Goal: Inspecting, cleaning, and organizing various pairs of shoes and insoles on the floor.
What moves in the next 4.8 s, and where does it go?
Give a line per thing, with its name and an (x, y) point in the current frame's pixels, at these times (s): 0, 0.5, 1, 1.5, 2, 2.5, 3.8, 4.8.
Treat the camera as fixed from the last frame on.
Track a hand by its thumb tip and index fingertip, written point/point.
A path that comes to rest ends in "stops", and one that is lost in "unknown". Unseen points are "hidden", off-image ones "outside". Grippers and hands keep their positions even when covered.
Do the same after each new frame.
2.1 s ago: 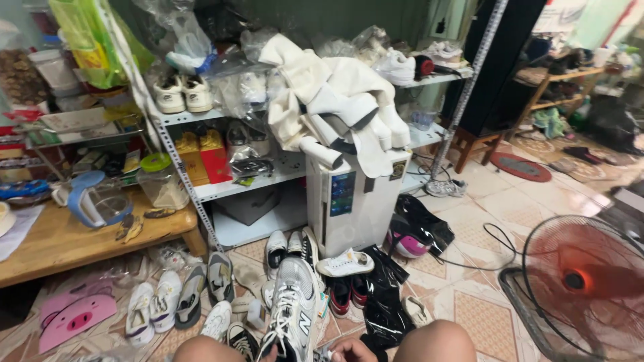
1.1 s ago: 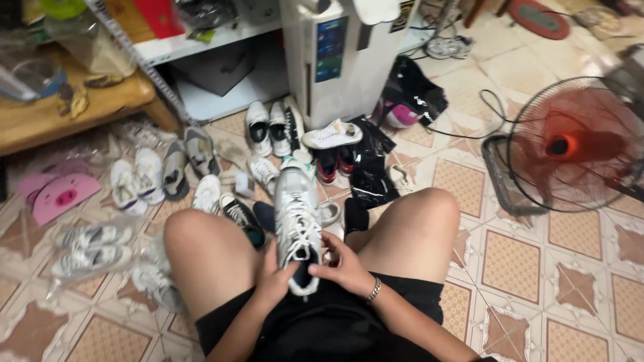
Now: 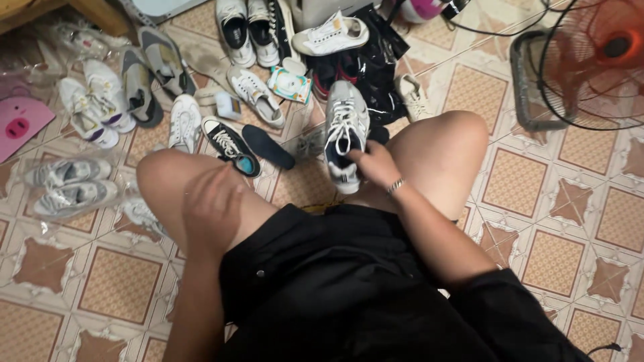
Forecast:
silver and white New Balance sneaker: (346, 136) (290, 112) (297, 73) stops
silver and white New Balance sneaker: outside outside outside outside outside outside outside (319, 101)
left hand: (244, 186)/(232, 164) (229, 179)/(227, 174) (324, 79)/(329, 40) outside outside outside outside (369, 149)/(326, 72)
right hand: (349, 152)/(351, 149) (301, 115)/(317, 111) outside outside outside (435, 5)/outside outside (347, 152)/(328, 125)

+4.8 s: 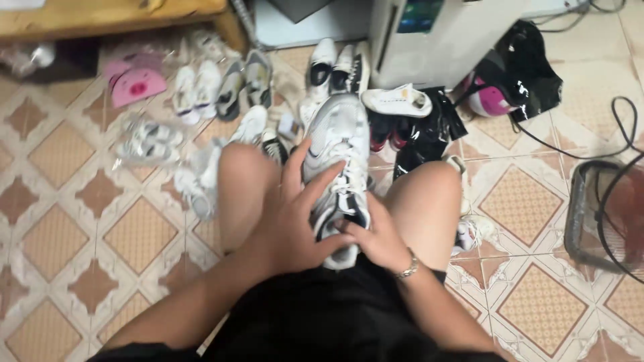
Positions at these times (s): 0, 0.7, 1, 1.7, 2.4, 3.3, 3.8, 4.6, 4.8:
silver and white New Balance sneaker: (337, 176) (314, 198) (293, 185) (283, 169) (284, 172) (290, 178) stops
left hand: (348, 233)/(341, 161) (294, 224)/(275, 234) (275, 212)/(277, 220) (307, 217)/(296, 227) (292, 207)/(276, 219) (241, 180)/(249, 191) (258, 182)/(272, 183) (290, 189)/(289, 156) (289, 189)/(287, 157)
right hand: (344, 225)/(342, 195) (361, 222)/(359, 231) (390, 216)/(385, 235) (304, 234)/(309, 186) (300, 219)/(308, 212) (361, 176)/(366, 176) (346, 213)/(343, 216) (316, 198)/(308, 187) (325, 199)/(330, 200)

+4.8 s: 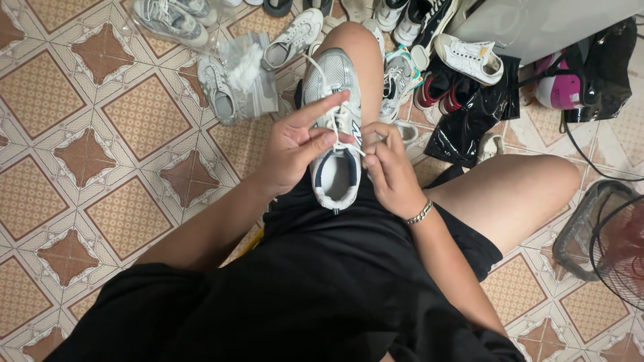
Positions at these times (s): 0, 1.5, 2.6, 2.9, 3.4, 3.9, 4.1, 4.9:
silver and white New Balance sneaker: (333, 129) (332, 112) (332, 117) (331, 125) (327, 130) (375, 145) (412, 193) (427, 197)
small white cleaning wad: hidden hidden hidden hidden hidden (472, 196) (493, 231) (426, 231)
left hand: (334, 138)/(340, 96) (344, 151)/(362, 144) (340, 144)/(343, 135) (312, 137)/(314, 134) (348, 214)/(333, 189) (333, 200)/(323, 195) (350, 211)/(355, 203) (413, 218)/(393, 197)
right hand: (365, 158)/(369, 159) (355, 150)/(347, 136) (355, 153)/(359, 149) (379, 162)/(384, 162) (395, 148)/(396, 140) (463, 195)/(472, 185) (489, 231)/(498, 226) (425, 236)/(434, 229)

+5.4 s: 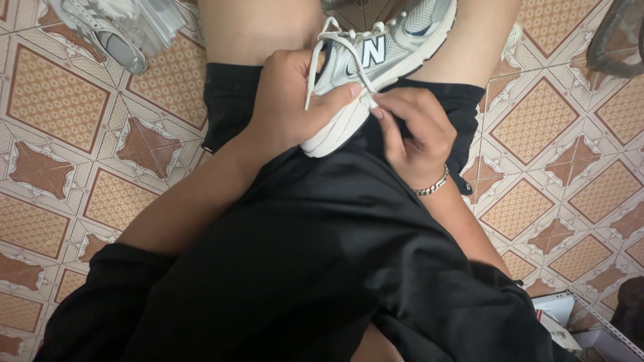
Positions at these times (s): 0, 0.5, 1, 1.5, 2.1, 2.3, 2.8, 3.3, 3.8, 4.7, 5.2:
small white cleaning wad: (369, 103) (366, 95) (355, 112) (350, 116) (350, 121) (353, 112) (358, 106) (360, 103) (361, 105) (368, 111) (365, 110)
left hand: (354, 90)/(349, 84) (352, 88)/(345, 83) (348, 92)/(340, 87) (346, 90)/(342, 85) (345, 94)/(337, 90) (346, 94)/(340, 89) (347, 94)/(343, 89) (347, 93)/(344, 84) (351, 91)/(348, 84) (355, 90)/(354, 81) (354, 93)/(348, 86)
right hand: (379, 104)/(385, 97) (370, 93)/(374, 88) (361, 110)/(365, 108) (363, 101)/(366, 101) (358, 112)/(360, 109) (360, 107)/(363, 105) (367, 109)/(368, 107) (363, 111)/(366, 109) (369, 104)/(374, 101) (378, 111)/(373, 107) (375, 110)/(370, 105)

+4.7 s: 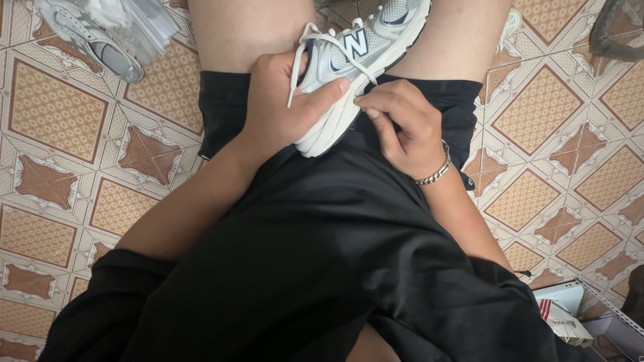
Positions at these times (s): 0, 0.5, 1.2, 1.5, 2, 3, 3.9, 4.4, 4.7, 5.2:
silver and white New Balance sneaker: (355, 58) (356, 60) (352, 60) (354, 62) (381, 60) (423, 61) (428, 80) (441, 80) (490, 61) (373, 57)
small white cleaning wad: (359, 104) (357, 102) (395, 84) (364, 97) (390, 119) (388, 145) (410, 140) (422, 137) (498, 119) (423, 64)
left hand: (343, 83)/(342, 74) (343, 86)/(338, 80) (334, 85)/(330, 66) (319, 93)/(314, 77) (391, 67)/(380, 83) (462, 51)/(438, 72) (499, 28)/(471, 51) (524, 12)/(488, 40) (494, 79)/(454, 39) outside/(392, 27)
right hand: (370, 103)/(364, 100) (367, 102)/(361, 98) (394, 86)/(404, 70) (368, 96)/(374, 85) (386, 118)/(392, 115) (424, 129)/(424, 129) (453, 131)/(449, 138) (433, 132)/(438, 134) (506, 115)/(509, 112) (436, 60)/(438, 58)

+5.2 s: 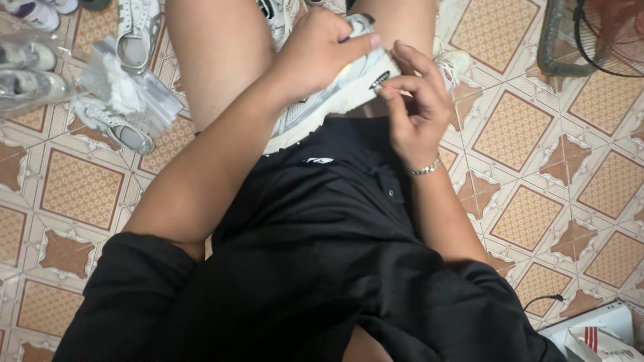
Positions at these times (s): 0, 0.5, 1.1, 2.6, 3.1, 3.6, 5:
silver and white New Balance sneaker: (337, 90) (317, 88) (317, 90) (325, 80) (302, 84) (310, 79) (363, 98)
small white cleaning wad: (377, 88) (342, 80) (330, 88) (296, 126) (299, 115) (332, 97) (392, 153)
left hand: (377, 39)/(347, 65) (353, 26)/(327, 57) (352, 23)/(332, 55) (351, 23)/(329, 56) (320, 37)/(313, 29) (297, 157)/(279, 110) (382, 171)/(359, 117)
right hand: (387, 84)/(389, 82) (347, 76)/(350, 79) (331, 90)/(335, 90) (305, 116)/(309, 112) (300, 120)/(304, 114) (331, 99)/(335, 98) (389, 152)/(395, 151)

